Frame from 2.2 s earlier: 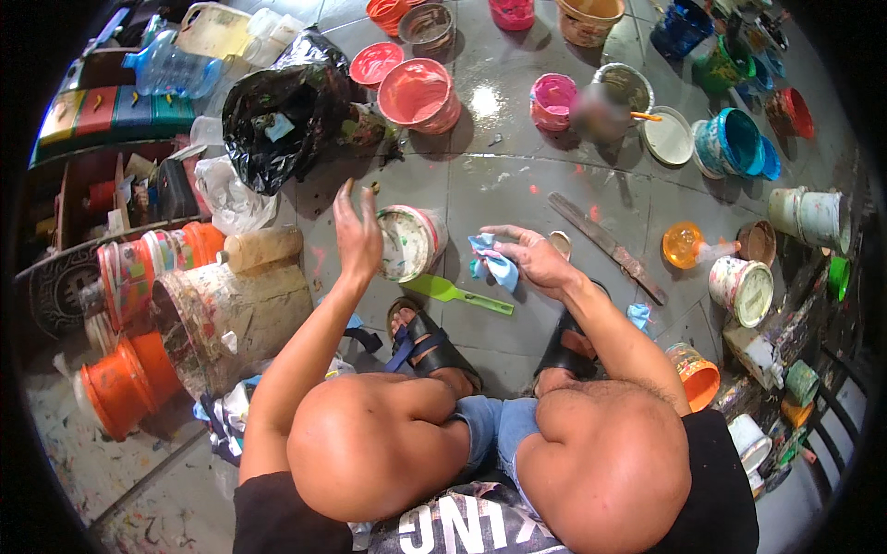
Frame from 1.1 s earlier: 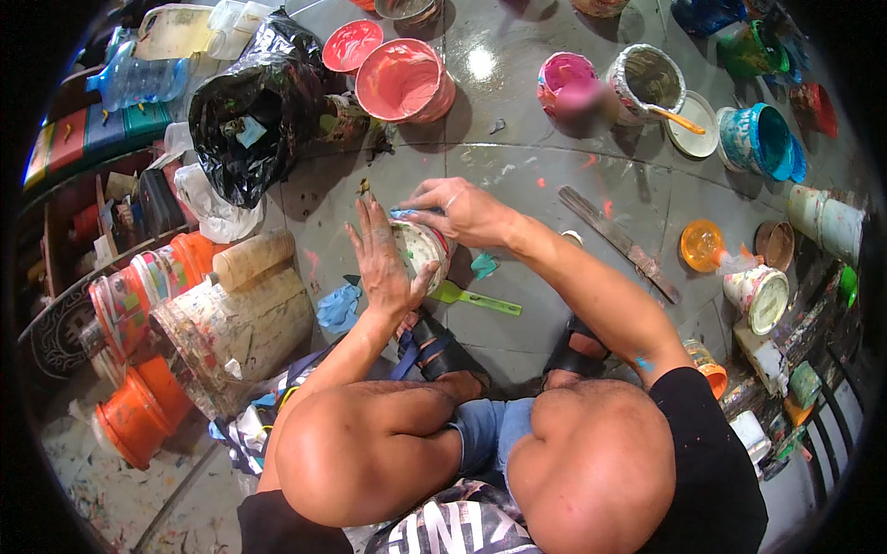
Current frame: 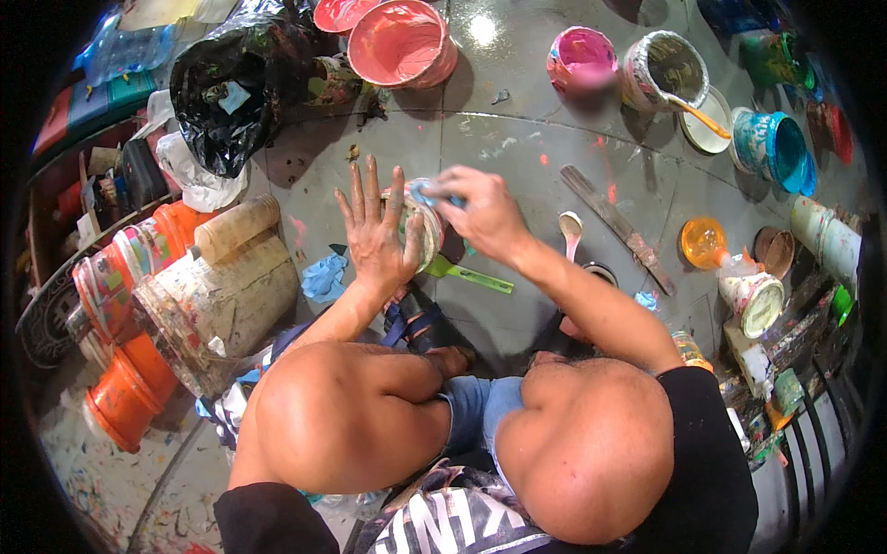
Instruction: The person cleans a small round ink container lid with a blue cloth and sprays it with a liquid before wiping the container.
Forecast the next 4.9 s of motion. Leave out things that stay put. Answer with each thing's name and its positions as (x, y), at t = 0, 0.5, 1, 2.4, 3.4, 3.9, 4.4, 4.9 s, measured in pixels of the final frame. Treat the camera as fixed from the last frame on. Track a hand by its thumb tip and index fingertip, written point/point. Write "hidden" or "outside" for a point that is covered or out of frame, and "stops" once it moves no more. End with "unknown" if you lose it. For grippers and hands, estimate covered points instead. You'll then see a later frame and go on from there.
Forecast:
paint-stained white ink tub with lid: (420, 227) (420, 218) (400, 204) (418, 199) (426, 198) stops
light blue cloth: (425, 193) (449, 222) (434, 216) (448, 220) (457, 172) (452, 201) (460, 185) (440, 181)
left hand: (420, 216)/(399, 167) (418, 214)/(392, 166) (377, 189)/(334, 173) (405, 166)/(390, 125) (439, 228)/(414, 152) (450, 236)/(417, 157) (450, 242)/(417, 162) unknown
right hand: (441, 206)/(429, 193) (456, 243)/(445, 227) (437, 241)/(434, 230) (451, 223)/(447, 213) (460, 192)/(457, 176) (455, 198)/(451, 188) (454, 190)/(454, 183) (447, 182)/(439, 172)

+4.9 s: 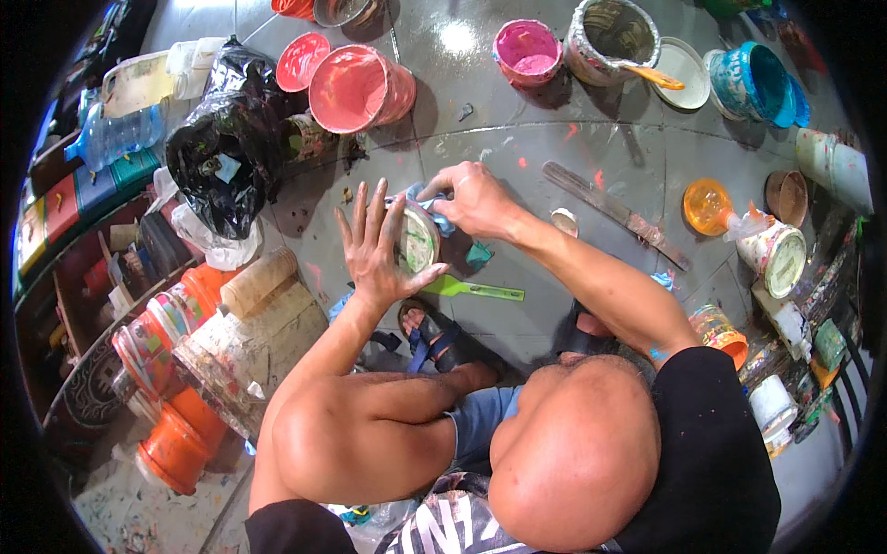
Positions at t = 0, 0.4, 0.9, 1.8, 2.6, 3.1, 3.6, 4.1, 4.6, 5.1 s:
paint-stained white ink tub with lid: (420, 231) (419, 231) (414, 231) (400, 246) stops
light blue cloth: (431, 206) (411, 186) (427, 192) (425, 228) (429, 209) (431, 209) (430, 226) (442, 214) (433, 228) (431, 233)
right hand: (437, 206)/(428, 197) (416, 187)/(406, 179) (422, 186)/(415, 178) (429, 225)/(419, 215) (429, 205)/(420, 199) (424, 206)/(416, 200) (427, 216)/(418, 208) (438, 210)/(430, 202) (431, 217)/(424, 208) (429, 226)/(420, 217)

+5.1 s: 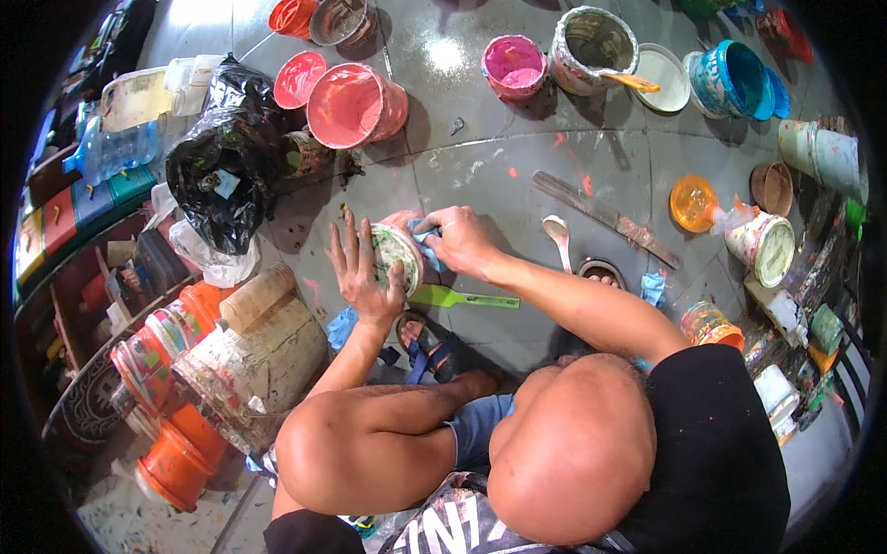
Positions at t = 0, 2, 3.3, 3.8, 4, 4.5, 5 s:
paint-stained white ink tub with lid: (398, 252) (410, 232) (404, 237) (407, 237) stops
light blue cloth: (427, 244) (411, 168) (425, 217) (419, 203) (429, 198) (384, 197) (424, 195)
left hand: (400, 258)/(363, 219) (410, 242)/(365, 193) (410, 243)/(374, 199) stops
right hand: (425, 237)/(416, 229) (401, 170)/(403, 155) (429, 216)/(422, 207) (421, 205)/(411, 197) (423, 206)/(413, 199) (398, 197)/(387, 191) (425, 202)/(419, 194)

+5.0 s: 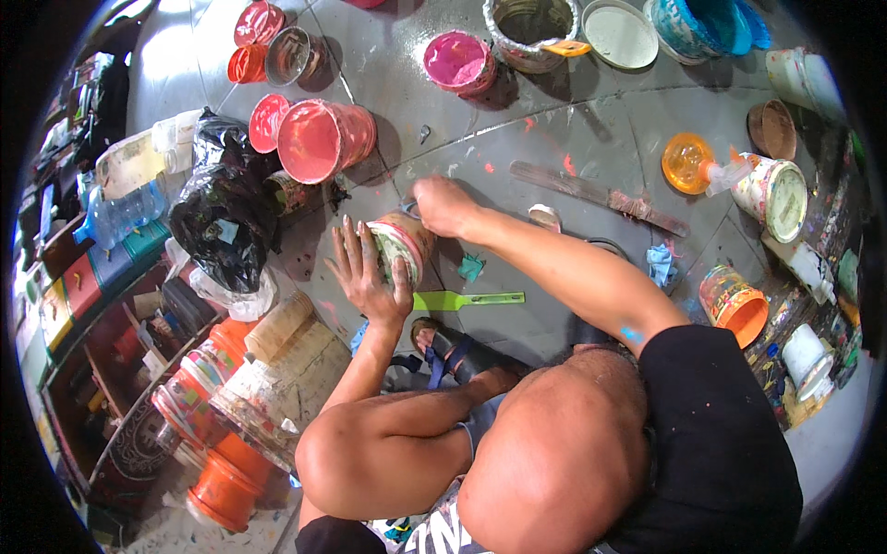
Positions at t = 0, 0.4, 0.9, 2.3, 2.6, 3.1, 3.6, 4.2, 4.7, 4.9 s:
paint-stained white ink tub with lid: (401, 249) (396, 249) (374, 241) (386, 253) (387, 254) (384, 259) (383, 257) (380, 261) (376, 263) (372, 262)
light blue cloth: (410, 206) (430, 219) (411, 239) (402, 220) (394, 215) (403, 229) (411, 235) (406, 226) (407, 236) (401, 249)
left hand: (399, 255)/(361, 221) (397, 254)/(360, 220) (356, 245)/(324, 232) (376, 260)/(340, 232) (373, 256)/(339, 229) (371, 258)/(339, 230) (364, 255)/(338, 231) (342, 260)/(321, 252) (366, 259)/(325, 240) (358, 257)/(322, 245)
right hand: (412, 213)/(406, 206) (428, 230)/(436, 224) (407, 241)/(405, 231) (395, 234)/(401, 228) (390, 222)/(394, 215) (404, 232)/(404, 222) (414, 243)/(410, 236) (409, 227)/(411, 221) (404, 241)/(408, 236) (402, 254)/(404, 248)

